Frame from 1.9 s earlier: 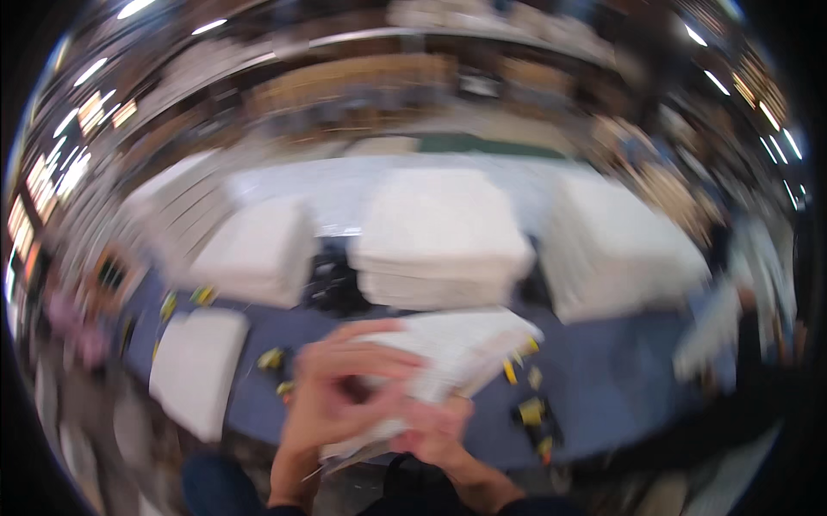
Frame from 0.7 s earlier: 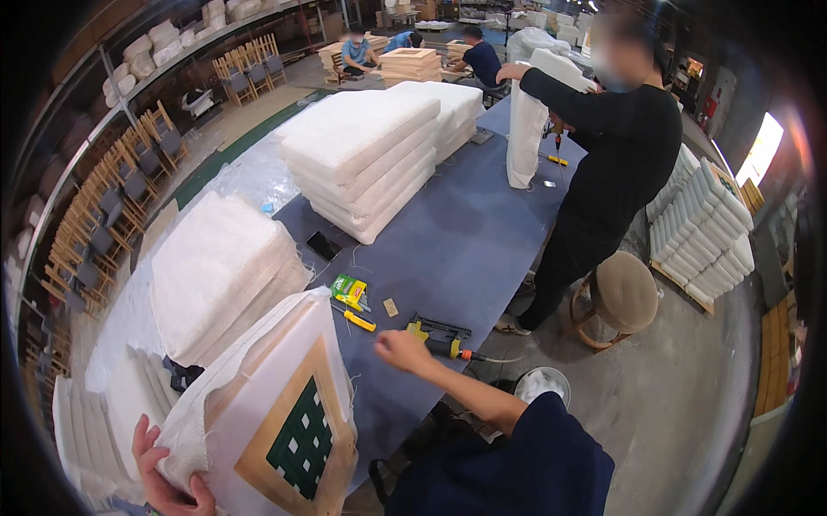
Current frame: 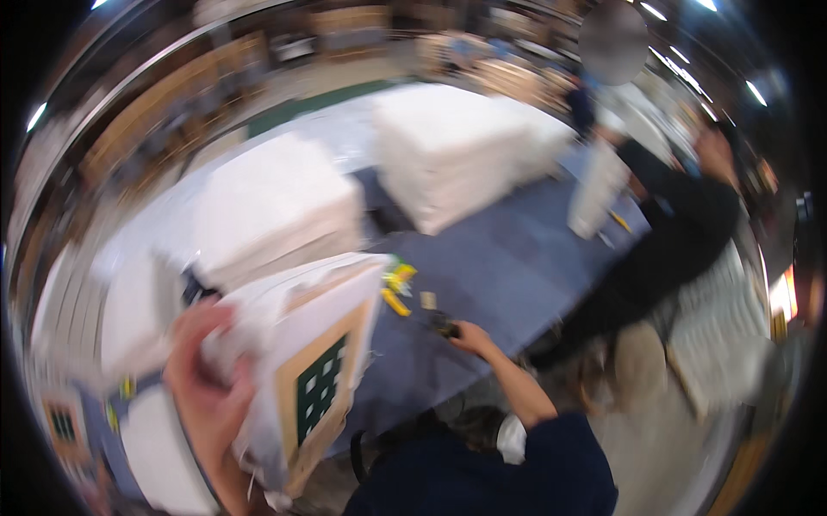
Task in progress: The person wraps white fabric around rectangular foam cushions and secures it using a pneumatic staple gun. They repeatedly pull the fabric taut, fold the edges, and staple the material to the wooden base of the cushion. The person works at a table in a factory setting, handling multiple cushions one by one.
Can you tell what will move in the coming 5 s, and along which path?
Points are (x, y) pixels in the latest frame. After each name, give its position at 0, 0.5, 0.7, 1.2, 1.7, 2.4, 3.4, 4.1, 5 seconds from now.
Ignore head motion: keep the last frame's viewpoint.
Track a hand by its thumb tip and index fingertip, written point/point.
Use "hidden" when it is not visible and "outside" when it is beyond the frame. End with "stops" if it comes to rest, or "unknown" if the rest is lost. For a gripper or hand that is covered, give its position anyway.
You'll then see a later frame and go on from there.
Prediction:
white fabric-covered cushion with wooden base: (308, 368) (261, 420) (267, 425) (253, 439) (214, 495) (236, 503) (279, 400) (247, 417) (232, 450)
yellow and black pneumatic staple gun: (446, 326) (419, 350) (401, 369) (374, 381) (454, 305) hidden hidden (474, 351) (474, 351)
left hand: (237, 368)/(226, 324) (251, 351)/(236, 310) (260, 362)/(247, 328) (266, 386)/(251, 357) (246, 499)/(212, 494) outside (269, 470)/(209, 468) (252, 445)/(232, 431) (253, 456)/(229, 438)
right hand: (450, 342)/(451, 328) (419, 357)/(419, 345) (398, 370)/(389, 348) (373, 399)/(369, 393) (451, 313)/(453, 301) (401, 287)/(397, 286) (354, 259)/(345, 223) (289, 387)/(271, 331) (288, 388)/(262, 324)

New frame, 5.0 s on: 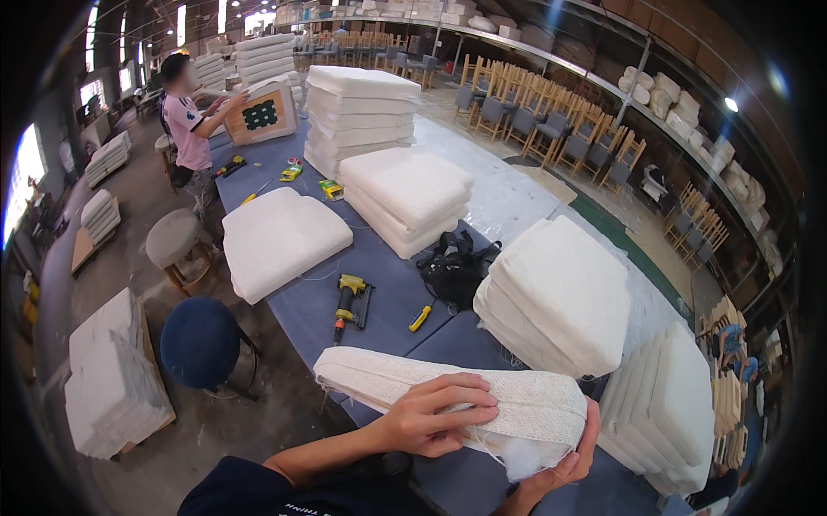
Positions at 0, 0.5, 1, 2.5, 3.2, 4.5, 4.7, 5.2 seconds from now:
white fabric-covered cushion with wooden base: (459, 406) (525, 422) (550, 434) (585, 451) (586, 447) (599, 454) stops
left hand: (457, 425)/(492, 412) (481, 350)/(476, 331) (584, 358)/(565, 348) (622, 394)/(615, 391) (627, 391)/(622, 384) (628, 409)/(623, 405) stops
right hand: (582, 454)/(588, 400) (558, 429)/(588, 409) outside outside outside outside stops

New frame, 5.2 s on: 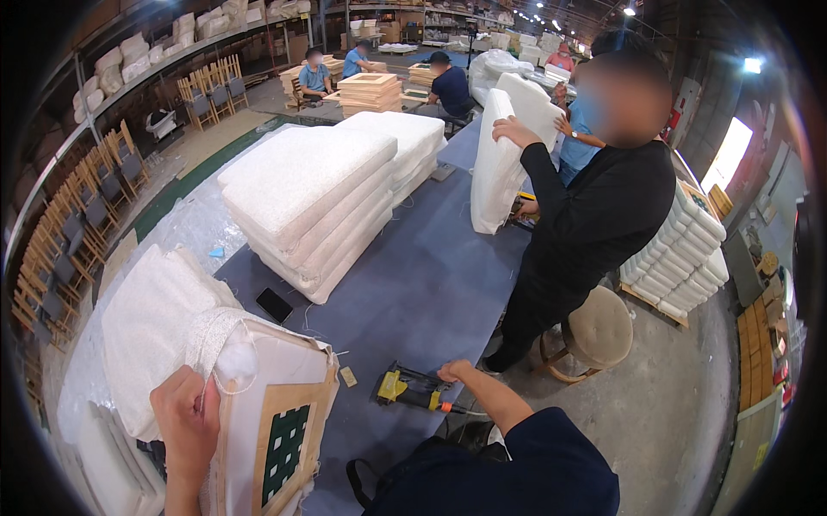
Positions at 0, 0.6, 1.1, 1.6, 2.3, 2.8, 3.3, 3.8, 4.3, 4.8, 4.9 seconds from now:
white fabric-covered cushion with wooden base: (265, 419) (264, 421) (262, 451) (265, 454) (257, 456) (246, 445) (258, 437) (257, 436) (255, 443) (259, 435) (259, 434)
left hand: (207, 381)/(192, 404) (208, 390)/(193, 411) (200, 461)/(195, 476) (192, 464)/(188, 489) (169, 457)/(162, 439) (199, 474)/(190, 439) (188, 450)/(170, 427) (171, 453)/(156, 426) (168, 466)/(158, 435) (178, 462)/(169, 431) (191, 458)/(177, 431)
right hand: (443, 379)/(446, 380) (379, 340)/(379, 331) (274, 403)/(233, 385) (255, 394)/(207, 380) (230, 387)/(206, 368) (297, 408)/(262, 387) outside outside outside outside outside

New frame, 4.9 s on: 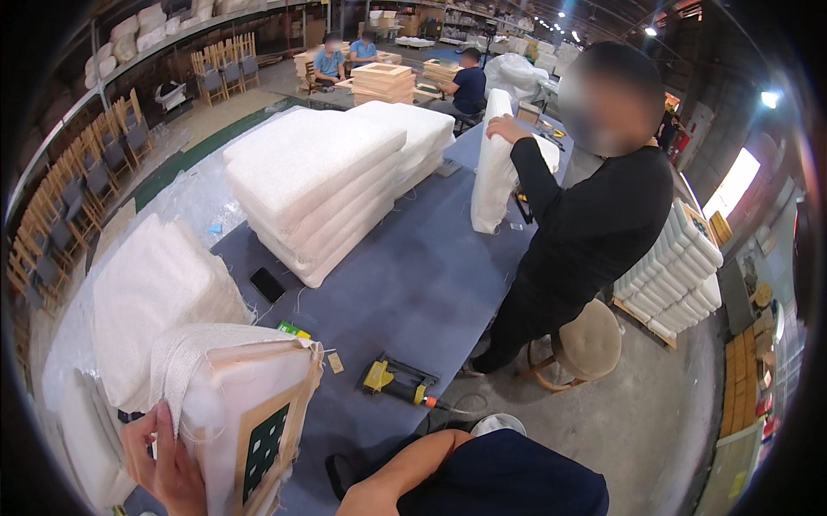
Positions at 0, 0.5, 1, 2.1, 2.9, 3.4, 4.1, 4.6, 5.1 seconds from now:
white fabric-covered cushion with wooden base: (239, 413) (210, 484) outside (180, 460) outside outside (189, 515) (253, 497) (259, 474)
left hand: (174, 432)/(162, 405) (239, 474)/(206, 455) (231, 498)/(189, 477) (141, 371)/(126, 362) (179, 460)/(150, 447) (232, 478)/(212, 455) (176, 488)/(160, 482) (174, 483)/(164, 465) (155, 406)/(164, 397)
right hand: outside outside/(344, 514) (262, 403)/(228, 380) (165, 309)/(162, 295) (173, 419)/(152, 401) (204, 397)/(232, 441) (163, 458)/(208, 482) (155, 454)/(199, 487) (168, 414)/(202, 452)

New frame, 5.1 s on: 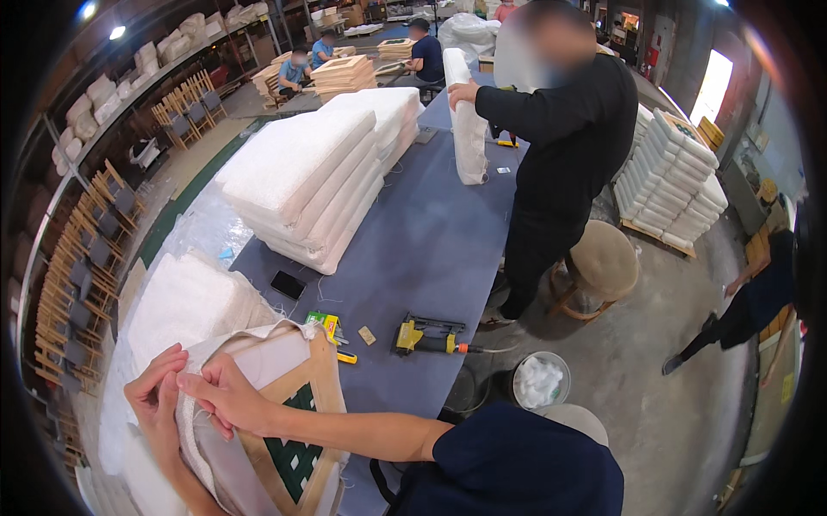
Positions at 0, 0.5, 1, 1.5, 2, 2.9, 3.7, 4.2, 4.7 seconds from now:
white fabric-covered cushion with wooden base: (269, 419) (262, 411) (247, 383) (238, 377) (238, 395) (240, 426) (240, 425) (241, 406) (287, 359)
yellow and black pneumatic staple gun: (429, 337) (429, 337) (429, 337) (429, 337) (429, 337) (356, 330) (259, 343) (401, 296) (428, 313)
left hand: (172, 372)/(179, 364) (170, 355)/(167, 342) (167, 331)/(168, 324) (158, 341)/(158, 333) (168, 352)/(165, 328) (198, 339)/(189, 318) (205, 352)/(196, 313) (280, 492)/(210, 471) (251, 499)/(206, 484)
right hand: (182, 373)/(217, 408) (185, 351)/(214, 393) (179, 312)/(197, 354) (172, 335)/(195, 372) (345, 325)/(343, 322) (354, 333)/(354, 332) (263, 360)/(258, 357) (414, 303)/(402, 286) (310, 232)/(293, 230)

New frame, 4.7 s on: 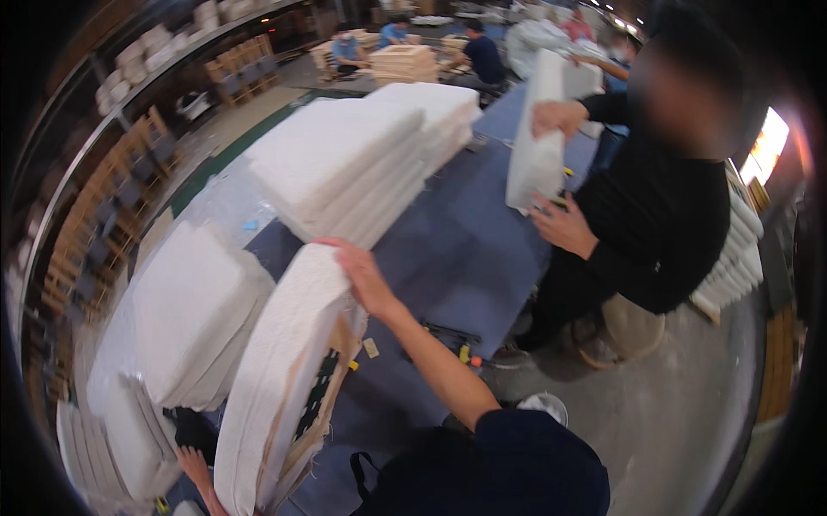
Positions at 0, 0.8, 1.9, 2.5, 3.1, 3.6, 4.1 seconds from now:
white fabric-covered cushion with wooden base: (291, 381) (268, 456) (223, 472) (235, 469) (230, 460) (244, 475) (249, 446)
left hand: (230, 496)/(190, 472) outside outside/(314, 512) (253, 492)/(223, 482) (238, 487)/(222, 476) (247, 485)/(218, 476) (238, 458)/(205, 436)
right hand: (337, 253)/(319, 244) (287, 330)/(286, 325) (207, 469)/(190, 456) (272, 486)/(262, 468) (259, 480)/(244, 447) (266, 452)/(249, 421) (240, 409)/(241, 385)

